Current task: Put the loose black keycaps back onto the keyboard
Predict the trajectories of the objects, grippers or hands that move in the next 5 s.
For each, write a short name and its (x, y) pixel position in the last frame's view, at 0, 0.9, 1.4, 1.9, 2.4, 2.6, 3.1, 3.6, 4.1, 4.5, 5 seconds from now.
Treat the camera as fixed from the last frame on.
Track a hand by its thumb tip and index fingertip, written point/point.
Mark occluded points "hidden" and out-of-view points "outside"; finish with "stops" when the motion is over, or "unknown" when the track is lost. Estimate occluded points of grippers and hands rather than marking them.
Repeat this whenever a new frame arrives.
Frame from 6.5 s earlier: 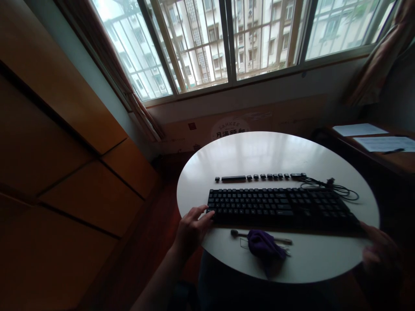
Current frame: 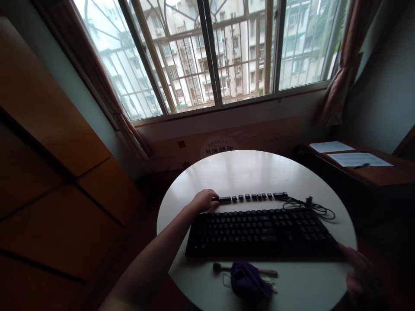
long black spacebar keycap: (222, 200) (239, 243) (230, 249) (230, 243) stops
left hand: (219, 201)/(219, 200) (219, 244)/(225, 239) (218, 252)/(223, 249) (210, 247)/(215, 244) (211, 249)/(216, 244) (212, 249)/(216, 245) (212, 250)/(216, 246) (212, 248)/(216, 245) (212, 247)/(216, 246) (211, 247)/(216, 245) (213, 246)/(216, 239)
right hand: (340, 279)/(332, 253) (273, 251)/(259, 247) (246, 251)/(241, 256) (253, 246)/(246, 247) (248, 246)/(242, 245) (247, 248)/(242, 247) (247, 247)/(243, 250) (246, 247)/(242, 250) (248, 247)/(240, 247) (248, 247)/(240, 247) (250, 246)/(241, 243)

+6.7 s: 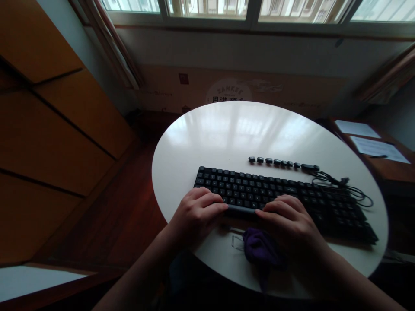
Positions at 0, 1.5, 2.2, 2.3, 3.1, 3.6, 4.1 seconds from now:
small black keycap: (252, 160) (252, 160) (249, 157) (255, 163) (268, 213) stops
left hand: (224, 211)/(229, 208) (218, 208)/(224, 207) (222, 211)/(226, 205) (222, 209)/(226, 205) (225, 220)/(227, 196) (225, 223)/(227, 198) (225, 220)/(227, 197)
right hand: (265, 218)/(258, 214) (267, 179)/(258, 172) (251, 158)/(249, 157) (258, 166)/(254, 163) (275, 214)/(270, 211) (275, 213)/(268, 211) (274, 213)/(267, 209)

